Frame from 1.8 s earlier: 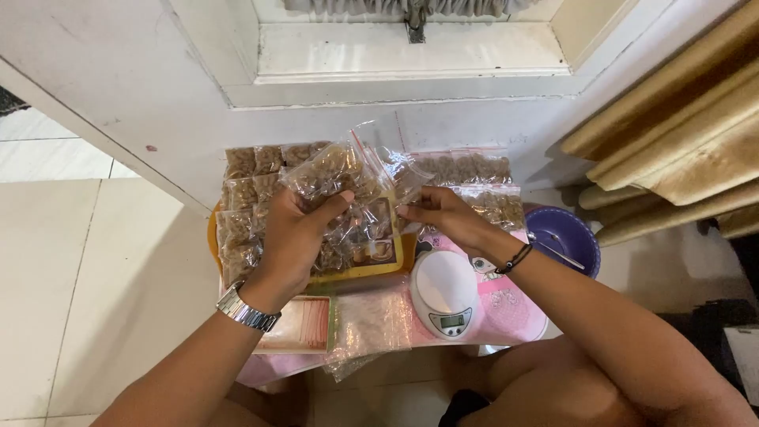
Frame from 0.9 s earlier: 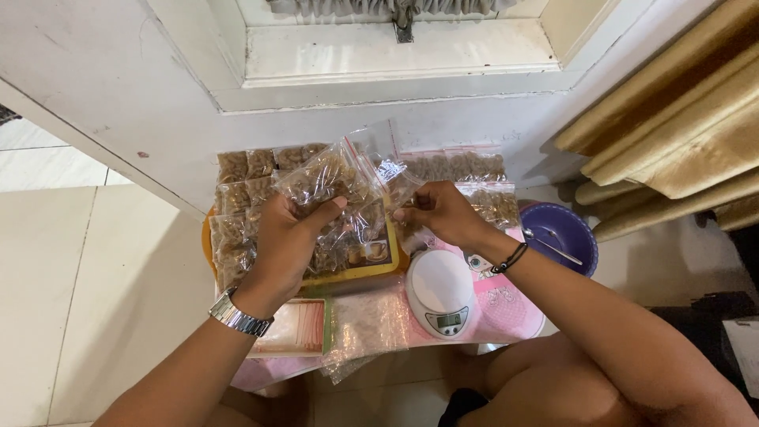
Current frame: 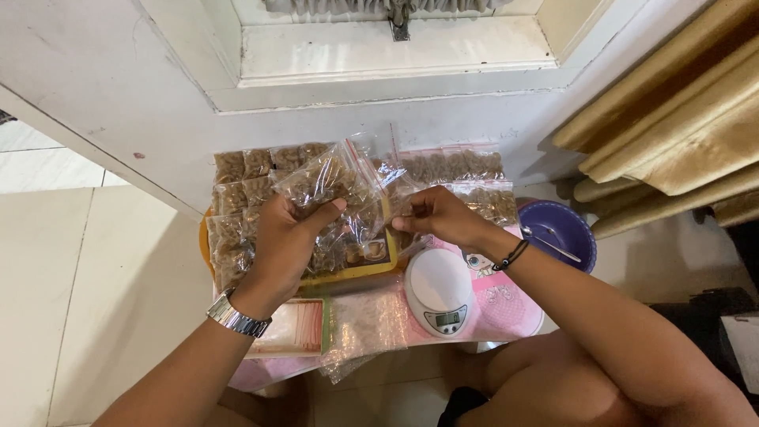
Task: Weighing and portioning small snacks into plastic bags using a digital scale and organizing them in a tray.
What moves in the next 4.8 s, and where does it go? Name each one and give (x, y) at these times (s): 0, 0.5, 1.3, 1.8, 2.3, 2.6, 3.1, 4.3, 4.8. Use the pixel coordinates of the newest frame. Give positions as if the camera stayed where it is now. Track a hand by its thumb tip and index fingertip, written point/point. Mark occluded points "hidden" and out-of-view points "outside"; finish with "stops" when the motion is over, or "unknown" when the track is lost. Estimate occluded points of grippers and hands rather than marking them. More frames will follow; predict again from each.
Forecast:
small packet of brown snacks: (406, 223) (408, 222) (413, 210) (417, 218) (435, 248) (439, 262) (435, 272) (434, 282) (448, 273)
left hand: (341, 199)/(324, 232) (348, 201)/(329, 227) (345, 208)/(322, 231) stops
right hand: (394, 226)/(408, 228) (399, 217)/(406, 228) (406, 235)/(412, 222) (417, 231)/(412, 224) (427, 262)/(429, 253) (437, 262)/(427, 250) (431, 256)/(426, 240) (445, 283)/(434, 274) (435, 288)/(436, 280)

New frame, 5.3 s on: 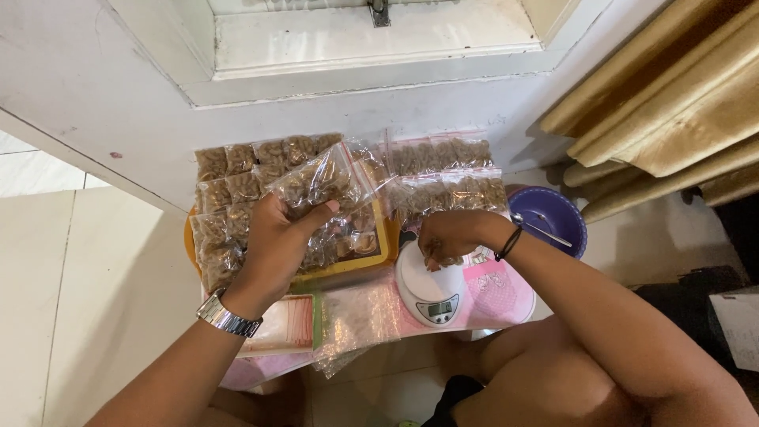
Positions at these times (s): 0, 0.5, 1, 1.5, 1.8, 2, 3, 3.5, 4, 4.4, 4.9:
clear zip bag filled with brown snacks: (326, 184) (328, 184) (329, 184) (326, 186) (333, 190) (340, 193) (347, 200) (352, 205) (355, 215) (355, 221) (359, 224)
small packet of brown snacks: (442, 260) (428, 270) (428, 270) (423, 252) (440, 204) (439, 166) (406, 215) (394, 229) (383, 239) hidden hidden
left hand: (331, 206)/(310, 236) (333, 206)/(314, 235) (336, 204)/(313, 234) (336, 203)/(309, 223) (340, 207)/(318, 235) (349, 206)/(330, 230) (365, 225)/(352, 226) (360, 217)/(336, 232) (369, 232)/(349, 231) (369, 242)/(345, 223) (364, 244)/(344, 233)
right hand: (432, 271)/(433, 266) (422, 249)/(414, 230) (442, 264)/(426, 250) (433, 262)/(423, 253) (457, 203)/(439, 183) (461, 170)/(459, 127) (423, 211)/(407, 170) (423, 204)/(406, 176) (407, 212)/(396, 195) (409, 222)/(399, 203) (389, 232)/(392, 224)

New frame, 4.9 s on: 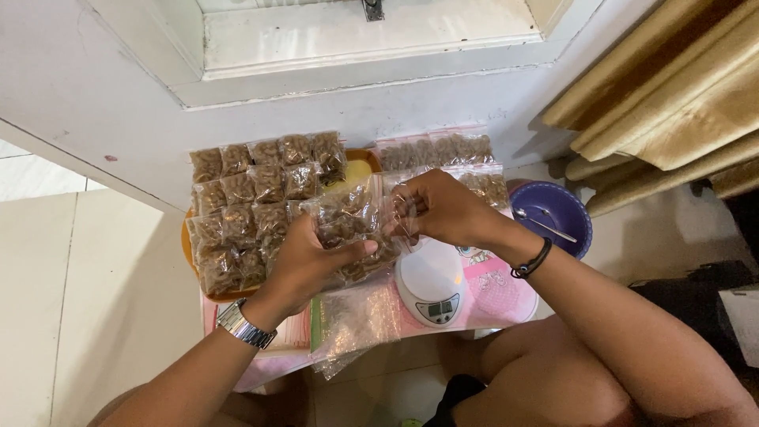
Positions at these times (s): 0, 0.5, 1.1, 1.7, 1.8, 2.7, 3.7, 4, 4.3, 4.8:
clear zip bag filled with brown snacks: (353, 225) (354, 229) (343, 208) (363, 187) (373, 192) (374, 236) (381, 231) (383, 227) (376, 222) (375, 214)
left hand: (359, 245)/(339, 234) (361, 252)/(347, 237) (351, 234)/(339, 224) (354, 222)/(349, 195) (357, 218)/(352, 198) (368, 225)/(362, 202) (335, 202)/(351, 184) (329, 198)/(342, 172) (301, 195)/(328, 188) (334, 214)/(333, 183)
right hand: (384, 233)/(387, 224) (399, 223)/(384, 215) (436, 195)/(436, 194) (390, 191)/(382, 178) (391, 196)/(380, 178) (392, 200)/(386, 203) (408, 181)/(380, 168) (419, 174)/(393, 165) (438, 164)/(398, 171) (415, 188)/(400, 170)

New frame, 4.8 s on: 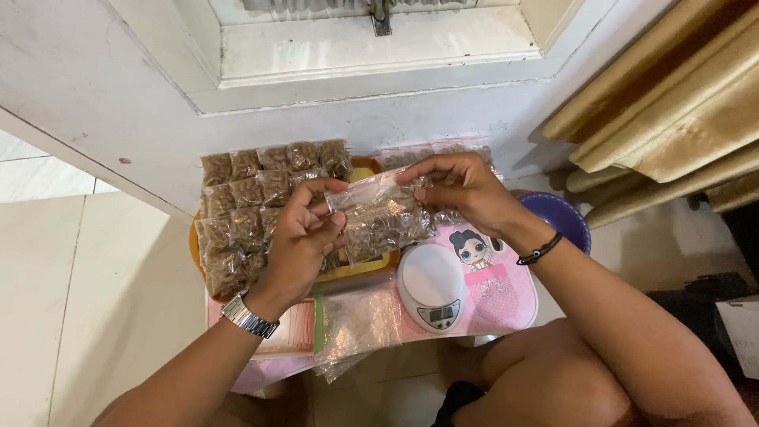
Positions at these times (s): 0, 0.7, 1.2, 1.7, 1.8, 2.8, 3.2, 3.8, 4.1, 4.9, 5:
clear zip bag filled with brown snacks: (381, 217) (371, 216) (382, 223) (420, 242) (424, 247) (430, 273) (430, 273) (430, 273) (428, 270) (417, 199) (417, 187)
left hand: (341, 217)/(340, 187) (379, 233)/(384, 205) (361, 233)/(367, 237) (396, 250)/(382, 235) (401, 252)/(382, 226) (400, 247)/(391, 213) (399, 255)/(394, 219) (395, 269)/(392, 241) (405, 248)/(388, 232) (400, 213)/(393, 209) (396, 196)/(391, 201)
right hand: (419, 193)/(405, 176) (387, 238)/(364, 188) (422, 214)/(402, 168) (452, 236)/(434, 208) (451, 241)/(437, 215) (452, 245)/(455, 226) (450, 242)/(454, 231) (451, 248)/(446, 239) (454, 244)/(441, 239) (447, 177)/(440, 179) (447, 165)/(441, 163)

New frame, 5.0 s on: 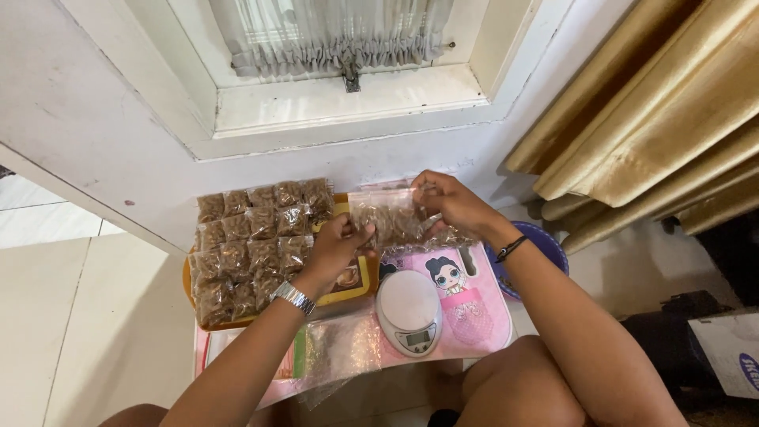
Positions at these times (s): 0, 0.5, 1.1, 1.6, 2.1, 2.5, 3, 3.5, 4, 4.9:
clear zip bag filled with brown snacks: (387, 217) (392, 204) (392, 198) (392, 193) (391, 192) (390, 191) (389, 192) stops
left hand: (370, 225)/(366, 231) (380, 211)/(381, 212) (383, 205)/(374, 205) (388, 221)/(391, 203) (387, 225)/(391, 212) (386, 228)/(392, 212) (384, 232)/(388, 215) (376, 223)/(373, 207) (379, 224)/(373, 204) (366, 239)/(365, 232)
right hand: (413, 197)/(409, 195) (418, 217)/(402, 193) (414, 222)/(405, 191) (410, 227)/(405, 213) (412, 223)/(404, 214) (411, 223)/(403, 213) (410, 225)/(399, 213) (408, 225)/(401, 202) (409, 226)/(399, 203) (394, 238)/(392, 231)

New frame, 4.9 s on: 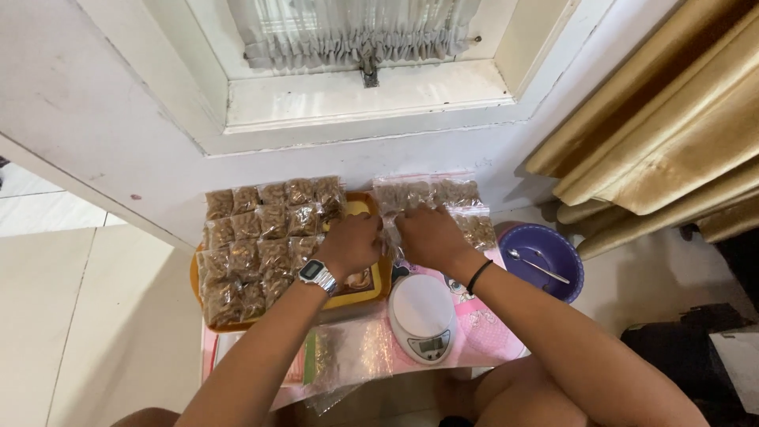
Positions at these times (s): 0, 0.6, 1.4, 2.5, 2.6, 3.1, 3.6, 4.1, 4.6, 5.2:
empty clear zip bag: hidden (345, 358) (352, 353) (348, 323) (349, 321) (361, 306) (357, 259) (345, 263) (360, 261) (358, 249)
left hand: (379, 240)/(377, 233) (364, 279)/(369, 270) (351, 297)/(354, 287) (336, 292)/(349, 274) (337, 294)/(348, 278) (333, 277)/(351, 276) (328, 272)/(333, 275) (338, 272)/(338, 277) (342, 264)/(349, 282) (343, 261)/(335, 218)
right hand: (407, 240)/(405, 233) (363, 353)/(358, 338) (367, 324)/(363, 323) (378, 273)/(376, 289) (380, 272)/(378, 290) (387, 267)/(390, 285) (393, 192)/(388, 189) (337, 284)/(349, 252) (386, 249)/(359, 238) (388, 239)/(366, 226)

